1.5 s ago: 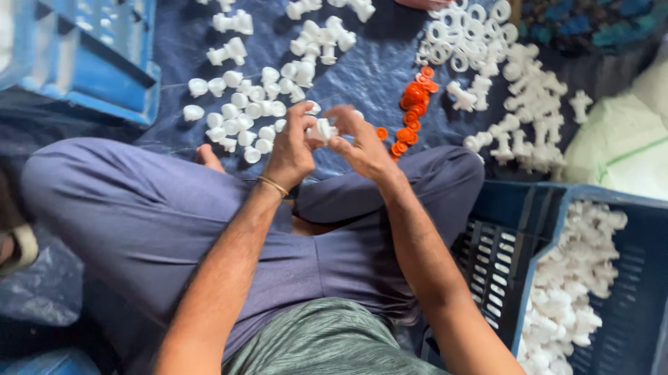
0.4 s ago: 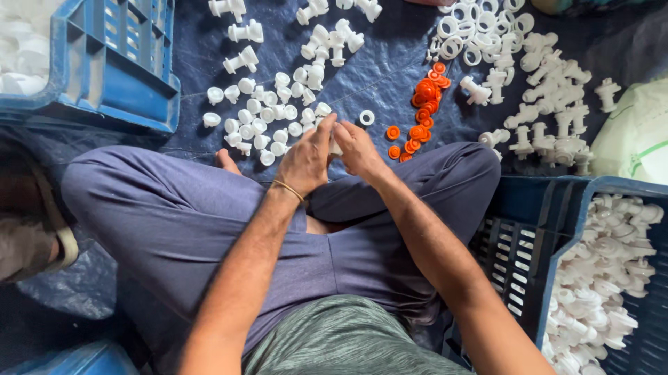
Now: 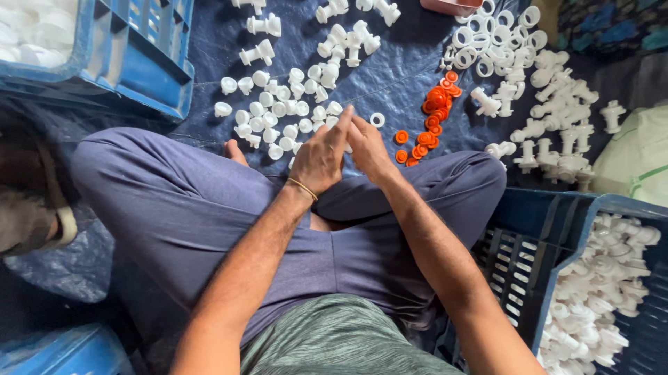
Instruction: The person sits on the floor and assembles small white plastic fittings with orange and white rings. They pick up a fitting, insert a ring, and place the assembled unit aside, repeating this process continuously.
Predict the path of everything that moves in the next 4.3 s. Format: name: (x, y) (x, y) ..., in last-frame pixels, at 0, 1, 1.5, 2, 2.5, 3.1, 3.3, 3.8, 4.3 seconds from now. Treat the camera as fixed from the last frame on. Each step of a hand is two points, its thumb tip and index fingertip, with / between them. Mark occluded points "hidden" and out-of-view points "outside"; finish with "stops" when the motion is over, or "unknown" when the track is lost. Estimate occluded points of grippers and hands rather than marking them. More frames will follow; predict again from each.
white plastic tap fitting: (330, 73) (335, 65) (332, 127) (337, 130) (338, 127) (342, 132) (339, 127) (306, 104) (315, 121)
orange washer: hidden hidden (446, 78) (396, 103) (359, 119) (349, 129) (344, 124) (309, 102) (318, 116)
left hand: (339, 150)/(348, 107) (328, 118)/(311, 95) (351, 133)/(329, 114) (359, 140)/(344, 117) (359, 137)/(346, 109) (357, 140)/(353, 116) (350, 135)/(353, 111) (321, 114)/(314, 91) (338, 122)/(325, 112)
right hand: (349, 118)/(343, 128) (343, 74)/(334, 54) (437, 85)/(442, 77) (398, 99)/(403, 95) (364, 122)/(363, 114) (350, 140)/(348, 123) (350, 142)/(350, 121) (371, 111)/(370, 102) (343, 123)/(347, 113)

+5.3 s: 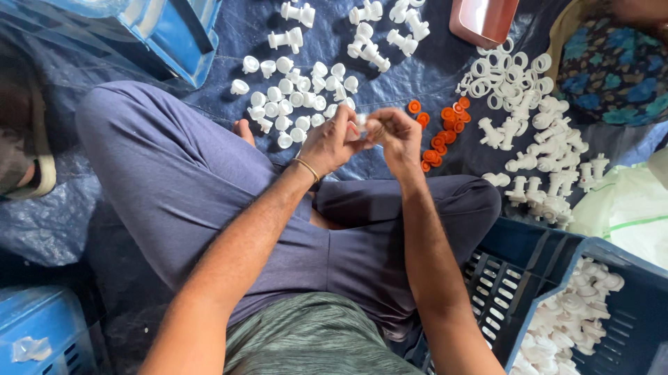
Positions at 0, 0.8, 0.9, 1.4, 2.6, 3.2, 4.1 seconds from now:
white plastic tap fitting: (355, 128) (354, 131) (352, 130) (353, 133) (361, 137) (365, 136) (362, 143)
white plastic valve cap: (362, 121) (360, 131) (359, 130) (361, 133) (373, 138) (377, 137) hidden
white plastic ring: hidden hidden hidden (478, 91) (367, 135) (370, 136) hidden
left hand: (370, 143)/(352, 117) (364, 138)/(362, 124) (362, 137)/(360, 125) (365, 142)/(362, 124) (356, 143)/(364, 112) (363, 144)/(365, 112) (357, 147)/(367, 116)
right hand: (369, 123)/(369, 119) (377, 122)/(370, 125) (389, 115)/(382, 116) (475, 101)/(479, 88) (366, 145)/(366, 130) (390, 131)/(375, 135) (366, 131)/(369, 140)

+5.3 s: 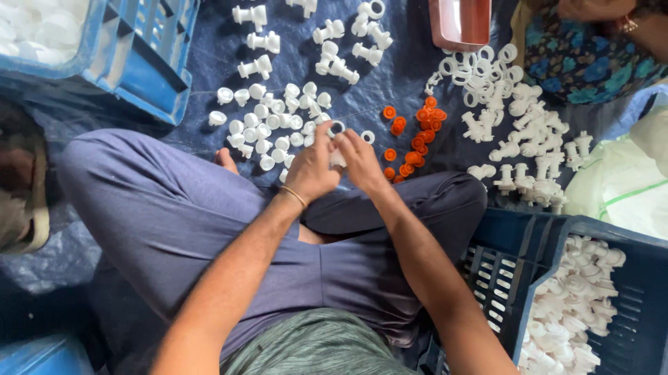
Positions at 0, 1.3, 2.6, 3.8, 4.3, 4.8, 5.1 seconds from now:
white plastic tap fitting: (343, 71) (343, 71) (299, 125) (321, 182) (308, 167) (312, 170) (319, 172)
bunch of white rings: hidden hidden (419, 84) (389, 95) stops
left hand: (334, 165)/(329, 125) (336, 172)/(333, 137) (313, 131)/(308, 127) (328, 189)/(325, 172) (321, 172)/(315, 161) (328, 173)/(318, 165) (335, 176)/(324, 166)
right hand: (339, 137)/(334, 142) (504, 111)/(502, 109) (411, 84)/(410, 79) (394, 117)/(400, 96) (337, 130)/(338, 113) (367, 117)/(368, 111) (391, 129)/(400, 124)

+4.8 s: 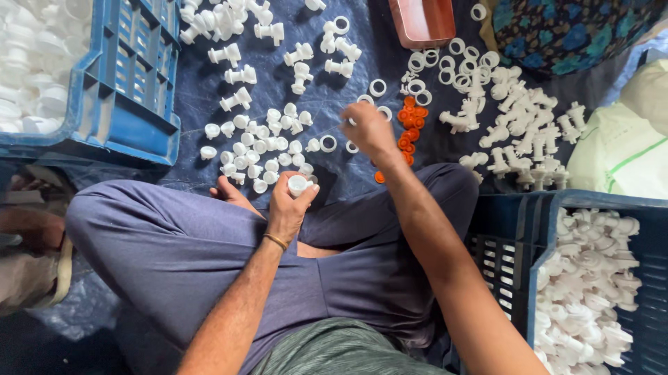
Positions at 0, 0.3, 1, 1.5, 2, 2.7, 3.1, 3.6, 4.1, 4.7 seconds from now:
white plastic tap fitting: (300, 185) (306, 186) (319, 187) (322, 197) (320, 195) (293, 186) (309, 197) (306, 179) (310, 186) (303, 177)
orange washer: hidden (377, 131) (337, 172) (326, 192) (325, 192) (295, 186) (313, 193) (310, 176) hidden hidden
white plastic valve cap: hidden hidden hidden hidden hidden (310, 149) (319, 177) (322, 170) (318, 181) (311, 170)
left hand: (316, 186)/(306, 180) (322, 188)/(311, 180) (333, 196)/(324, 173) (341, 206)/(337, 176) (337, 202)/(333, 179) (288, 171)/(294, 173) (308, 174)/(320, 180) (322, 184)/(309, 167) (325, 189)/(318, 168) (318, 183)/(308, 158)
right hand: (348, 126)/(347, 120) (376, 133)/(384, 126) (345, 178)/(347, 170) (335, 195)/(333, 190) (344, 195)/(334, 192) (308, 150)/(304, 139) (322, 177)/(317, 167) (327, 173)/(327, 168) (334, 168)/(331, 165) (339, 149)/(343, 143)

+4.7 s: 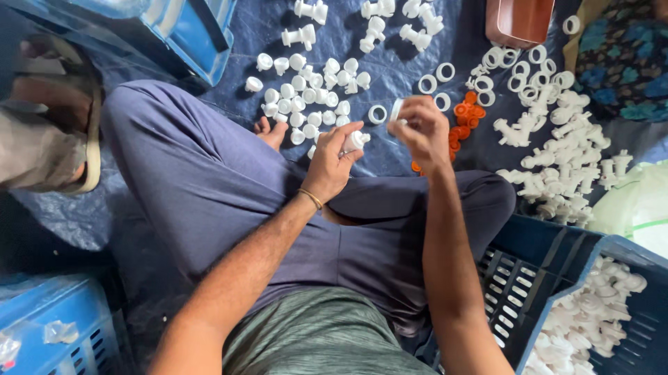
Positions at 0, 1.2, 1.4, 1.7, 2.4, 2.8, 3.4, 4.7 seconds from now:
white plastic tap fitting: (352, 143) (360, 167) (360, 179) (360, 184) (361, 159) (357, 164) (392, 131) hidden
white plastic tap fitting: (414, 36) (414, 36) (414, 36) (414, 36) (414, 36) (414, 36) (414, 36) (367, 136)
white plastic valve cap: (360, 139) (371, 168) (373, 181) (371, 182) (374, 160) hidden hidden hidden
white plastic ring: (397, 110) (366, 168) (368, 181) (365, 183) (367, 157) hidden hidden hidden
left hand: (361, 153)/(361, 125) (354, 174)/(361, 129) (363, 181)/(360, 136) (361, 182)/(361, 148) (366, 166)/(358, 126) (361, 175)/(359, 138) (362, 163)/(359, 124) (354, 136)/(350, 125)
right hand: (392, 126)/(398, 121) (368, 181)/(366, 160) (369, 187)/(365, 171) (367, 191)/(365, 175) (371, 167)/(376, 154) (363, 158)/(367, 157) (425, 130)/(413, 130) (412, 116)/(415, 98)

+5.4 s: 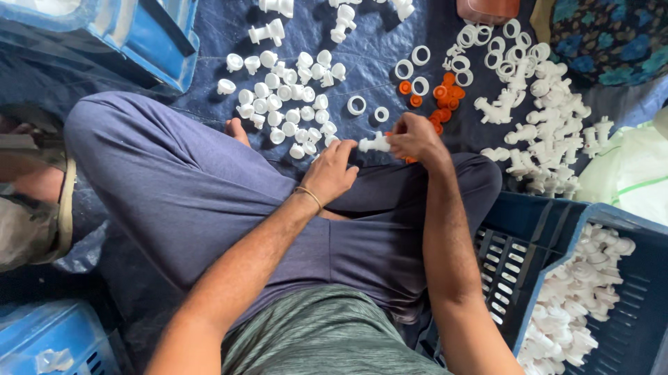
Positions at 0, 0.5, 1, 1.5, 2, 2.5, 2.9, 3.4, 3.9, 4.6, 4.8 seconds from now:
white plastic tap fitting: (374, 144) (356, 141) (351, 136) (350, 138) (344, 130) (338, 134) (337, 127) (342, 133) (339, 129) (354, 132) (356, 136)
orange washer: (389, 135) (371, 115) (353, 131) (350, 133) (344, 126) (337, 129) (336, 125) (342, 131) (336, 127) hidden hidden
white plastic valve cap: hidden hidden hidden hidden hidden hidden (338, 71) (371, 113) (360, 123) (360, 129) (360, 133)
left hand: (356, 169)/(354, 145) (349, 150)/(355, 128) (346, 144)/(358, 123) (348, 139)/(360, 125) (344, 139)/(355, 120) (337, 125)/(348, 123) (354, 131)/(342, 111) (360, 125)/(359, 113) (354, 116)/(355, 122) (372, 142)/(367, 115) (370, 142)/(370, 119)
right hand: (390, 138)/(397, 136) (373, 120)/(376, 114) (361, 135)/(359, 128) (357, 138)/(355, 134) (385, 116)/(375, 108) (387, 102)/(388, 97) (341, 88)/(339, 70) (381, 107)/(378, 114) (359, 128)/(360, 118) (371, 128)/(371, 126) (370, 132)/(371, 130)

